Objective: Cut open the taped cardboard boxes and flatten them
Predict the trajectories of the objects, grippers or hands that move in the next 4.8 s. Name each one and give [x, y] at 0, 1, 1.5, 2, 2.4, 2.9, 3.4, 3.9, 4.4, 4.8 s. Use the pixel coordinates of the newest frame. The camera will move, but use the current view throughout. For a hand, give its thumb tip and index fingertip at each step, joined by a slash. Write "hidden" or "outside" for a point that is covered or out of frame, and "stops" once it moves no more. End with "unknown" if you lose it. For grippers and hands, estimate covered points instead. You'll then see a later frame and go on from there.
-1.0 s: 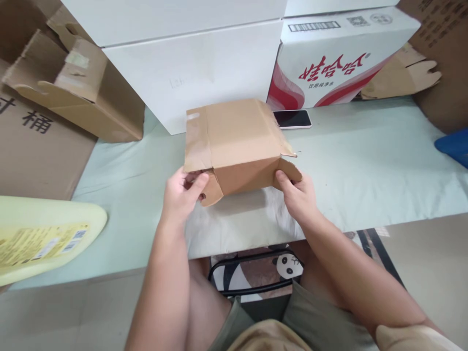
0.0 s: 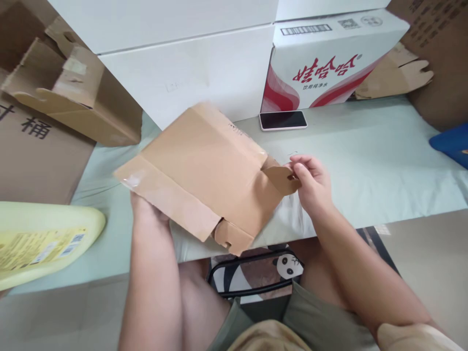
small brown cardboard box: [208, 177] [207, 154] outside [433, 35] [381, 74] stops
small brown cardboard box: [82, 95] [82, 95] [82, 95] [82, 95] [82, 95] [82, 95] [120, 135] [177, 196] [191, 199] [198, 193]
right hand: [290, 164]/[287, 163] [267, 178]/[263, 181] [460, 160]/[457, 182] [416, 86]/[424, 83] [357, 123]/[362, 118] [163, 128]/[153, 122] unknown

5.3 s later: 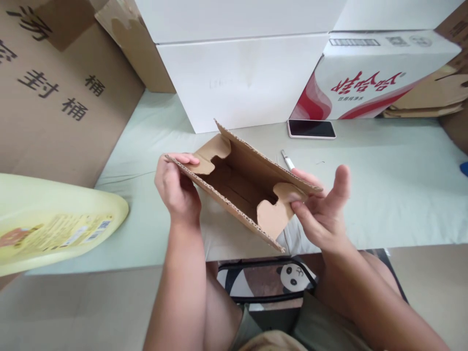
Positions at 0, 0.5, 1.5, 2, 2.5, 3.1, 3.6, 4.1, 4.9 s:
small brown cardboard box: [235, 187] [240, 190] [241, 191] [242, 191] [243, 192] [247, 197] [247, 195] [255, 176] [277, 193]
left hand: [170, 158]/[188, 170] [203, 157]/[198, 147] [203, 160]/[202, 149] [204, 161]/[207, 152] [202, 162]/[208, 155] [201, 166]/[216, 160] [195, 170]/[207, 159] [182, 162]/[198, 166] [250, 200]/[241, 226]
right hand: [294, 204]/[337, 166] [289, 217]/[273, 195] [284, 222]/[273, 200] [284, 225]/[276, 202] [284, 223]/[280, 208] [283, 235]/[279, 211] [314, 204]/[281, 184] [309, 211]/[287, 179] [310, 206]/[299, 171]

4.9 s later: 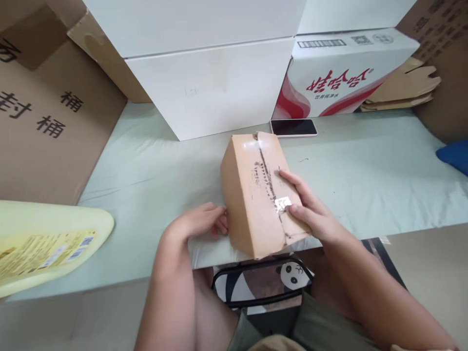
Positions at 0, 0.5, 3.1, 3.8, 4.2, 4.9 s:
small brown cardboard box: [260, 195] [240, 208] [242, 208] [245, 208] [269, 214] [264, 215]
white utility knife: [262, 174] [262, 174] [262, 174] [290, 171] [330, 226] [278, 208]
left hand: [235, 204]/[228, 231] [203, 184]/[198, 152] [212, 186]/[211, 167] [217, 185]/[214, 167] [241, 191]/[235, 174] [240, 189]/[237, 174]
right hand: [288, 206]/[277, 172] [273, 233]/[254, 202] [369, 234]/[315, 219] [293, 176]/[281, 166] [306, 219]/[305, 210] [267, 209]/[252, 190]

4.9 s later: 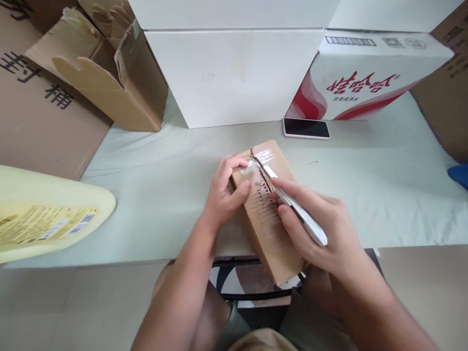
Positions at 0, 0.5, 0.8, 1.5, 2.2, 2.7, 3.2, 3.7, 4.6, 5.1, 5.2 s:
small brown cardboard box: [272, 212] [271, 212] [273, 215] [228, 168] [251, 173] [242, 171] [260, 170] [275, 170] [254, 163] [268, 164] [270, 166]
white utility knife: [292, 205] [290, 208] [317, 210] [300, 176] hidden hidden hidden hidden hidden hidden hidden
left hand: [250, 182]/[247, 168] [251, 183]/[247, 168] [246, 179]/[239, 155] [158, 151]/[177, 152] [213, 173]/[205, 151] [226, 180]/[204, 157] unknown
right hand: [279, 205]/[265, 184] [279, 207]/[264, 187] [297, 217]/[283, 193] [286, 191]/[290, 167] [309, 193]/[293, 156] [281, 202]/[292, 155] [282, 197]/[309, 150] [288, 178]/[316, 154] [305, 189]/[301, 162] [307, 175]/[308, 163] [312, 170]/[304, 165]

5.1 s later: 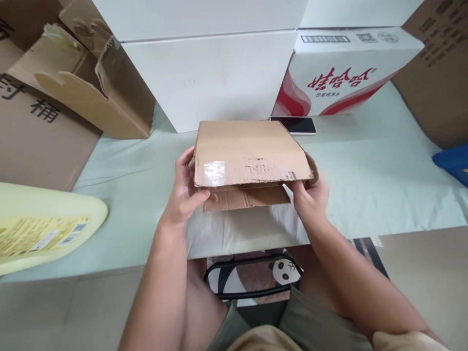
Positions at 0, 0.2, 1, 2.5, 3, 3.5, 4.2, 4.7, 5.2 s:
small brown cardboard box: [252, 164] [257, 165] [257, 187] [233, 182] [248, 230] [252, 234] [236, 201] [238, 176] outside
left hand: [211, 191]/[192, 149] [195, 173]/[190, 150] [190, 185]/[208, 175] [175, 159]/[193, 163] unknown
right hand: [291, 172]/[293, 159] [296, 167]/[290, 162] [300, 176]/[307, 152] [294, 195]/[284, 163] [308, 171]/[284, 176] [328, 157]/[298, 166] [285, 169]/[294, 153] [287, 184]/[279, 183] [463, 164]/[462, 164]

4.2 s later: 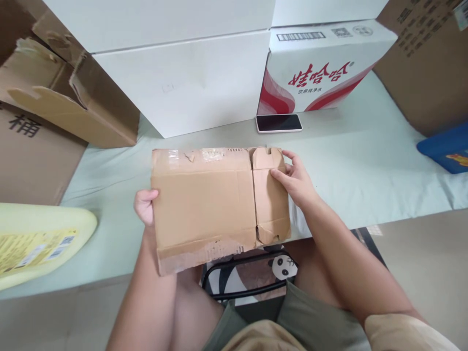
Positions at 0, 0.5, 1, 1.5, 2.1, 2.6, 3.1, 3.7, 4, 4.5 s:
small brown cardboard box: [219, 205] [219, 180] [451, 69] [439, 54] [366, 93] stops
small brown cardboard box: hidden hidden hidden hidden hidden [32, 109] [45, 138] [196, 181] [208, 183] [210, 184]
left hand: [163, 187]/[185, 174] [183, 173]/[170, 168] [172, 172]/[172, 174] [196, 173]/[196, 175] [190, 175]/[189, 171] [135, 189]/[132, 180] [62, 203]/[74, 203] [105, 189]/[169, 171] [160, 170]/[179, 164] [175, 166]/[178, 151]
right hand: [270, 168]/[280, 151] [271, 184]/[266, 182] [433, 154]/[434, 154] [409, 98]/[405, 100] [335, 114]/[336, 115] [141, 125]/[123, 112] [95, 130]/[96, 124] [262, 177]/[272, 153] [262, 179]/[268, 162] [263, 188]/[267, 181]

